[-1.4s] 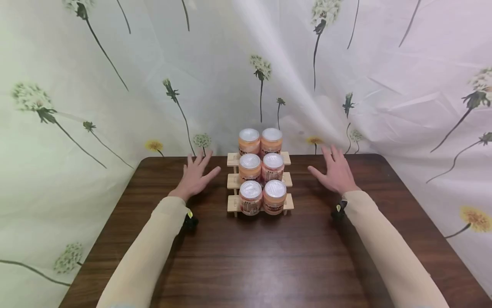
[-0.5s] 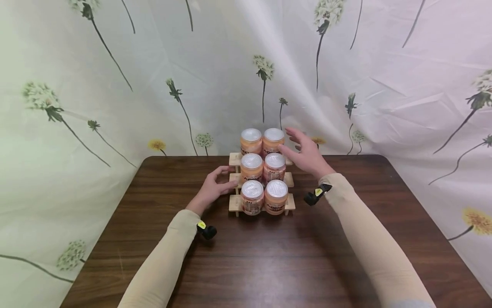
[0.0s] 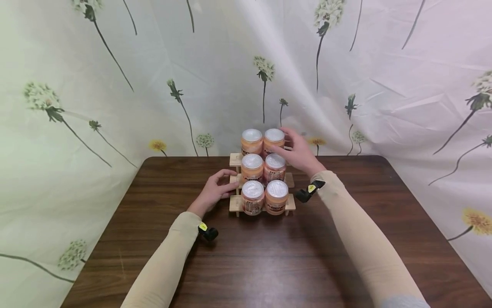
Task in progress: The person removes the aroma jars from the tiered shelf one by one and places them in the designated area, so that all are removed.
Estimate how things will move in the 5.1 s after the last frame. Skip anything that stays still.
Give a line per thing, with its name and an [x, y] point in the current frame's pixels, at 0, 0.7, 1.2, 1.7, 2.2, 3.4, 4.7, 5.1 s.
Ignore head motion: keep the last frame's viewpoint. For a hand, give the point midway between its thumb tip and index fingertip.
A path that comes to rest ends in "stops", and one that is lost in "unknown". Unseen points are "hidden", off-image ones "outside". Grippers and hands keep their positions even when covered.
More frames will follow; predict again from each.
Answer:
orange aroma jar with silver lid: [274, 141] [274, 141] [278, 141] [290, 141] [306, 145] [305, 171] [302, 175] [302, 175]
right hand: [264, 137] [261, 137] [265, 138] [279, 136] [296, 136] [295, 165] [292, 147] [272, 138]

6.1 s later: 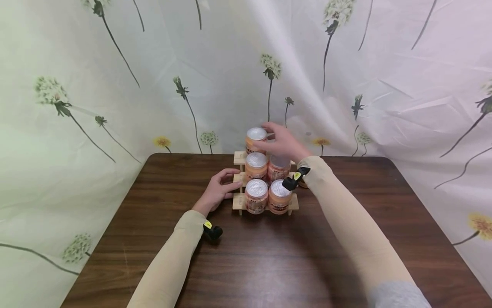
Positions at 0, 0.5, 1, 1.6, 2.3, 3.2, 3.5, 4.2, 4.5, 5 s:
orange aroma jar with silver lid: [257, 140] [256, 140] [258, 140] [271, 132] [300, 135] [329, 145] [334, 149] [336, 160] [334, 165] [332, 171]
right hand: [247, 134] [243, 137] [244, 138] [259, 125] [287, 127] [317, 136] [322, 140] [325, 151] [322, 157] [319, 164]

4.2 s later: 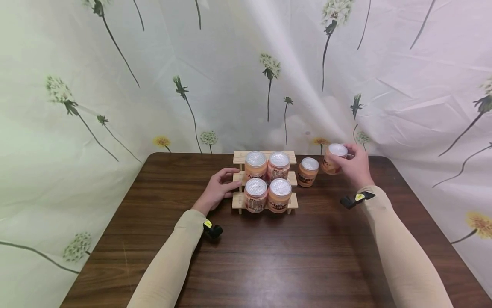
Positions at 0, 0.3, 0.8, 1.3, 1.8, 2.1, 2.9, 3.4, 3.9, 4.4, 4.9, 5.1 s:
orange aroma jar with silver lid: [334, 159] [333, 164] stops
pink aroma jar with silver lid: [279, 167] [279, 167] [279, 167] [279, 167] [279, 167] [279, 167] [279, 167] [279, 166] [279, 166] [281, 166] [287, 166] [291, 167]
right hand: [324, 150] [321, 157] [318, 163] [320, 165] [321, 160] [317, 153] [276, 157] [266, 160] [264, 160] [265, 161] [274, 160] [279, 159]

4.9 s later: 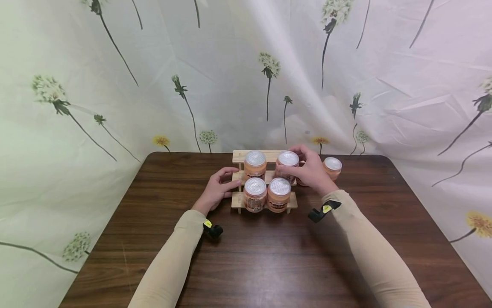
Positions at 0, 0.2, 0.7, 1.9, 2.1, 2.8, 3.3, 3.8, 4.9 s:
pink aroma jar with silver lid: [287, 166] [291, 166] [302, 166] [313, 181] [312, 183] [310, 190] stops
right hand: [273, 160] [278, 158] [289, 157] [301, 172] [300, 175] [298, 182] [299, 182] [300, 181] [289, 161]

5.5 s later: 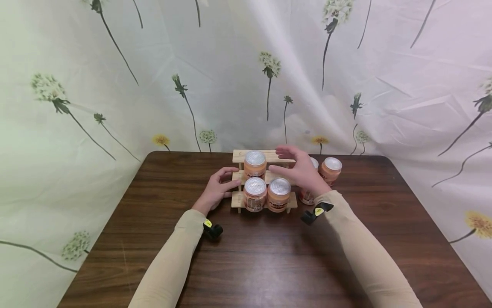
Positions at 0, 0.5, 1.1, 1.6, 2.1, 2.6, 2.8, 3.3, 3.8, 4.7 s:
orange aroma jar with silver lid: [255, 164] [255, 164] [255, 164] [257, 163] [266, 162] [280, 156] [287, 155] [305, 157] [320, 163] [347, 171]
right hand: [262, 157] [244, 160] [241, 160] [243, 161] [253, 155] [269, 147] [275, 145] [291, 147] [307, 154] [336, 162]

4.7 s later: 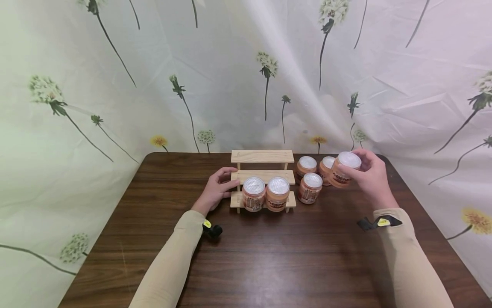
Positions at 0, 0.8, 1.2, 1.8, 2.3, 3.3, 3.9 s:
orange aroma jar with silver lid: [344, 169] [341, 183] [338, 187] [335, 189] stops
right hand: [333, 161] [331, 174] [328, 180] [325, 181] [324, 181] [325, 173] [298, 174]

